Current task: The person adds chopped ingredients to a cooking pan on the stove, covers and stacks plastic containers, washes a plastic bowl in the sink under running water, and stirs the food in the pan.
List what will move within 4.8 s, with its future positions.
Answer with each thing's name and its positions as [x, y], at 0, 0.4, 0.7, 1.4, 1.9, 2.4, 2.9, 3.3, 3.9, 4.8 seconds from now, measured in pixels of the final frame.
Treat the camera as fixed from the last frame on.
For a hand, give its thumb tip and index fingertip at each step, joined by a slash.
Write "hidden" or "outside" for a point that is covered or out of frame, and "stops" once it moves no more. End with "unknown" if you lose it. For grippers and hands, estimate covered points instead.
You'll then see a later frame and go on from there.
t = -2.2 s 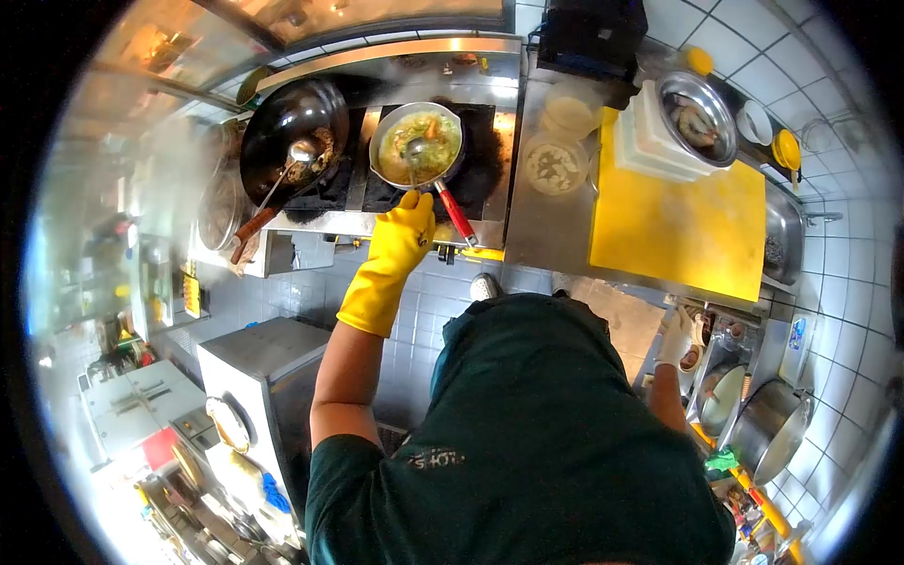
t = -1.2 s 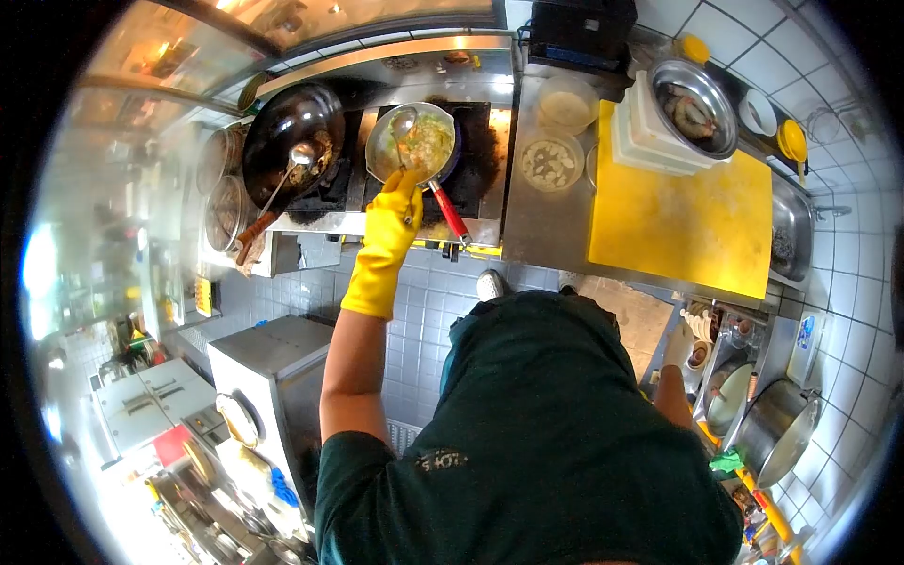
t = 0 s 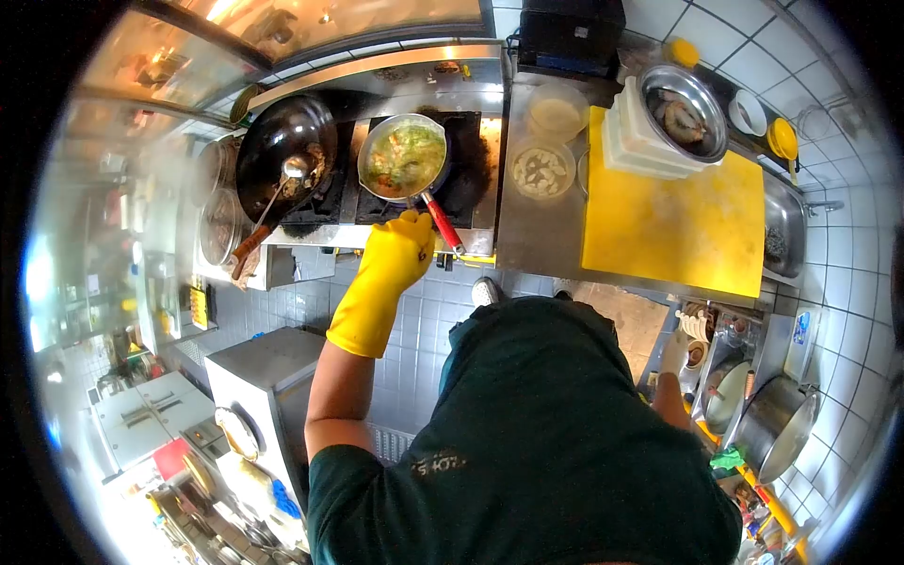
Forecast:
metal ladle with yellow handle: [411, 202] [412, 195] [385, 168] [377, 195] [372, 194] [409, 177] [813, 350] [833, 372] [823, 359] [832, 345]
left hand: [424, 229]/[424, 223] [420, 225]/[426, 210] [394, 214]/[399, 206] [388, 235]/[393, 225] [383, 250]/[388, 239] [415, 260]/[414, 232] [790, 367]/[793, 358] [823, 375]/[826, 374] [814, 371]/[813, 366] [831, 347]/[830, 343]
right hand: [674, 332]/[675, 328] [672, 333]/[671, 328] [668, 333]/[673, 325] [631, 380]/[634, 375] [638, 391]/[641, 386] [659, 408]/[664, 404] [719, 428]/[726, 423] [737, 432]/[748, 427] [797, 367]/[806, 367] [801, 373]/[812, 371]

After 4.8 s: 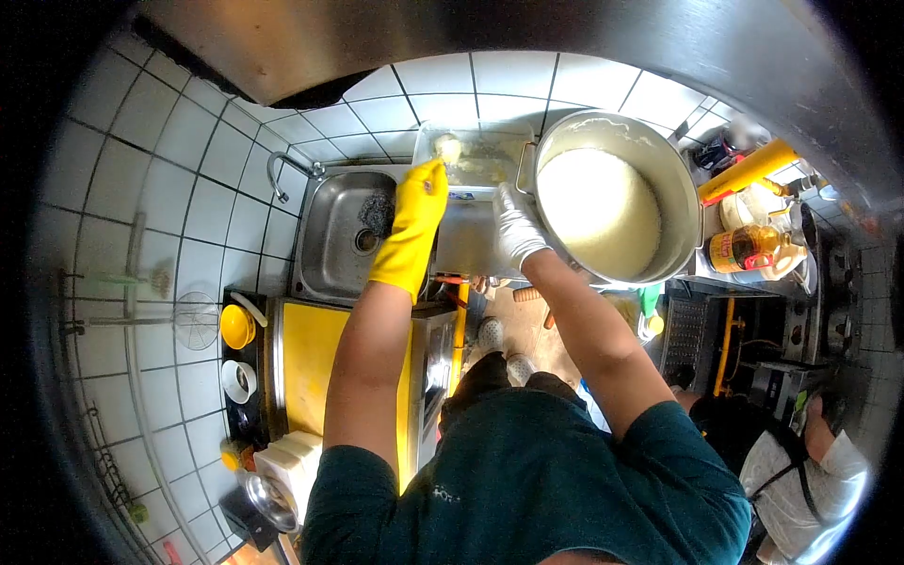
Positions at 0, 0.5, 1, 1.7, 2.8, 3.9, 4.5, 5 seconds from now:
metal ladle with yellow handle: [439, 162] [493, 180] [457, 167] [391, 359] outside hidden hidden hidden
ceramic sauce pot with wooden spoon: [534, 271] [534, 271] [534, 271] [534, 271] [534, 271] [534, 271] [542, 268] [579, 352]
left hand: [441, 170]/[440, 165] [484, 172]/[487, 174] [399, 157]/[415, 157] [359, 430]/[362, 409] outside [397, 437]/[376, 428] [401, 434]/[370, 423] [402, 434]/[380, 421]
right hand: [503, 208]/[497, 182] [501, 231]/[500, 204] [513, 234]/[502, 211] [540, 369]/[525, 342] [540, 417]/[529, 400] [540, 317]/[550, 305] [536, 282]/[543, 276] [568, 366]/[571, 363]

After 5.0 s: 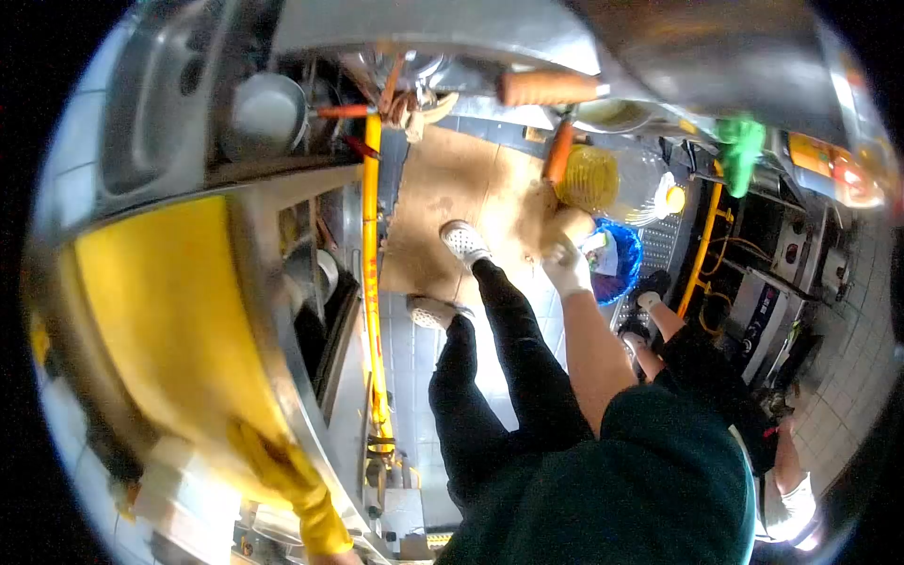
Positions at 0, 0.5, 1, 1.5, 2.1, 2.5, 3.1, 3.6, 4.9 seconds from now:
ceramic sauce pot with wooden spoon: [571, 227] [619, 427] [224, 519] [229, 528] [219, 476] [227, 476] stops
left hand: [285, 445]/[243, 425] [284, 474]/[235, 471] outside [296, 564]/[270, 559] [254, 530]/[227, 526] outside outside outside outside
right hand: [550, 248]/[554, 242] [629, 424]/[616, 414] [271, 519]/[267, 491] [274, 529]/[236, 482] [208, 466]/[188, 422] [196, 465]/[173, 421] outside outside outside

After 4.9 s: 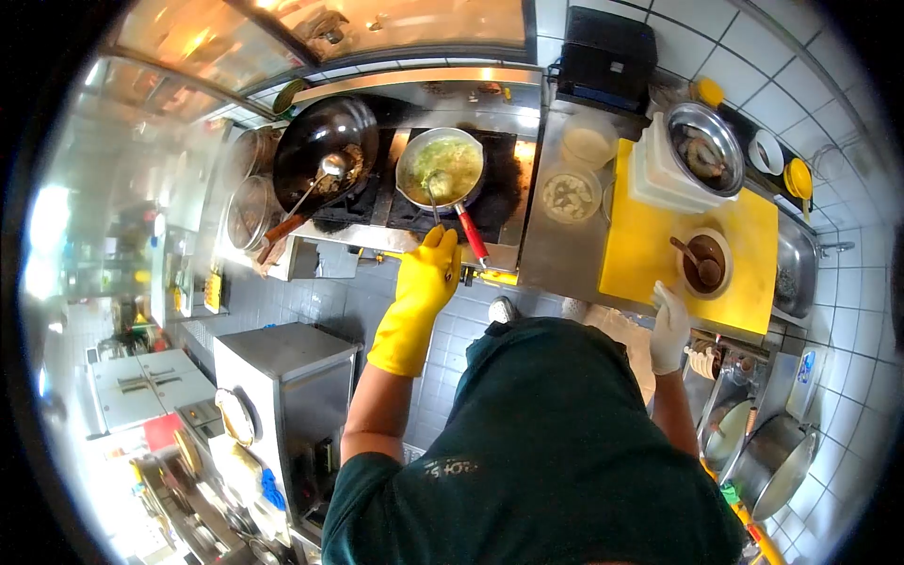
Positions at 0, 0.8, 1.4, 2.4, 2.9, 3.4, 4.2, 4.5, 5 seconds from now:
metal ladle with yellow handle: [434, 210] [447, 200] [424, 197] [418, 208] [415, 191] [419, 181] [429, 197] [417, 202] [443, 218]
left hand: [458, 250]/[455, 244] [459, 226]/[459, 223] [443, 229]/[445, 221] [418, 252]/[425, 235] [416, 236]/[416, 221] [435, 204]/[437, 196] [429, 241]/[435, 225] [435, 242]/[434, 233] [449, 238]/[455, 225]
right hand: [666, 305]/[660, 286] [670, 304]/[666, 283] [656, 294]/[651, 275] [467, 253]/[470, 258] [468, 253]/[474, 261] [466, 253]/[468, 247] [471, 259]/[474, 260] [501, 266]/[505, 252] [583, 278]/[580, 267]

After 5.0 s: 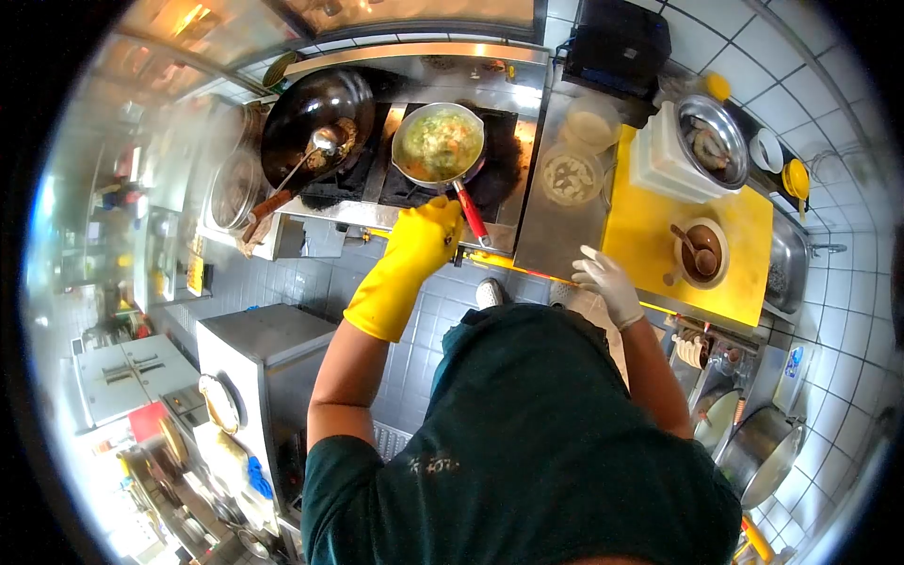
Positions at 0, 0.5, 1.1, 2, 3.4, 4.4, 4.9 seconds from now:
metal ladle with yellow handle: [442, 195] [438, 160] [447, 157] [436, 184] [455, 188] stops
clear round plastic bowl of chopped pieces: [569, 177] [569, 177] [569, 177] [569, 177] [576, 179] [722, 289] [811, 269]
left hand: [450, 214]/[457, 202] [446, 202]/[454, 189] [457, 201]/[463, 189] [453, 212]/[454, 208] [576, 222]/[565, 184] [697, 320]/[700, 306] [792, 280]/[791, 265]
right hand: [586, 262]/[582, 250] [617, 278]/[612, 266] [621, 279]/[615, 266] [465, 228]/[470, 236] [643, 347]/[638, 336] [766, 335]/[754, 320] [821, 292]/[814, 273]

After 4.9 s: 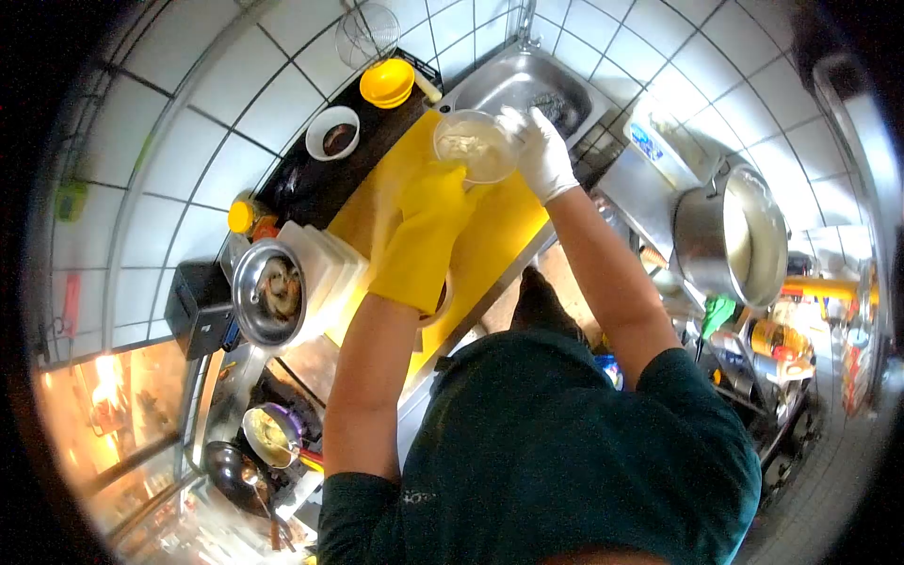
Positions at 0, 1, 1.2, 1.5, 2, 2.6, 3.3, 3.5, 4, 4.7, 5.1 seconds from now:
clear round plastic bowl of chopped pieces: [473, 145] [488, 86] [496, 82] [504, 89] [522, 79] [512, 68] [505, 90] [505, 104] [500, 129] [510, 80] [513, 35]
left hand: [475, 189]/[459, 177] [510, 90]/[496, 73] [521, 95]/[508, 77] [523, 101]/[517, 80] [524, 102]/[513, 90] [526, 95]/[512, 91] [520, 114]/[486, 97] [520, 123]/[500, 116] [505, 151]/[492, 138] [525, 106]/[512, 105] [531, 62]/[517, 60]
right hand: [535, 112]/[505, 111] [516, 86]/[501, 83] [507, 80]/[495, 77] [504, 102]/[495, 91] [528, 72]/[526, 69] [539, 32]/[538, 31] [543, 63]/[542, 66] [546, 63]/[545, 69] [553, 75]/[550, 80] [553, 51]/[548, 63] [543, 50]/[530, 54]

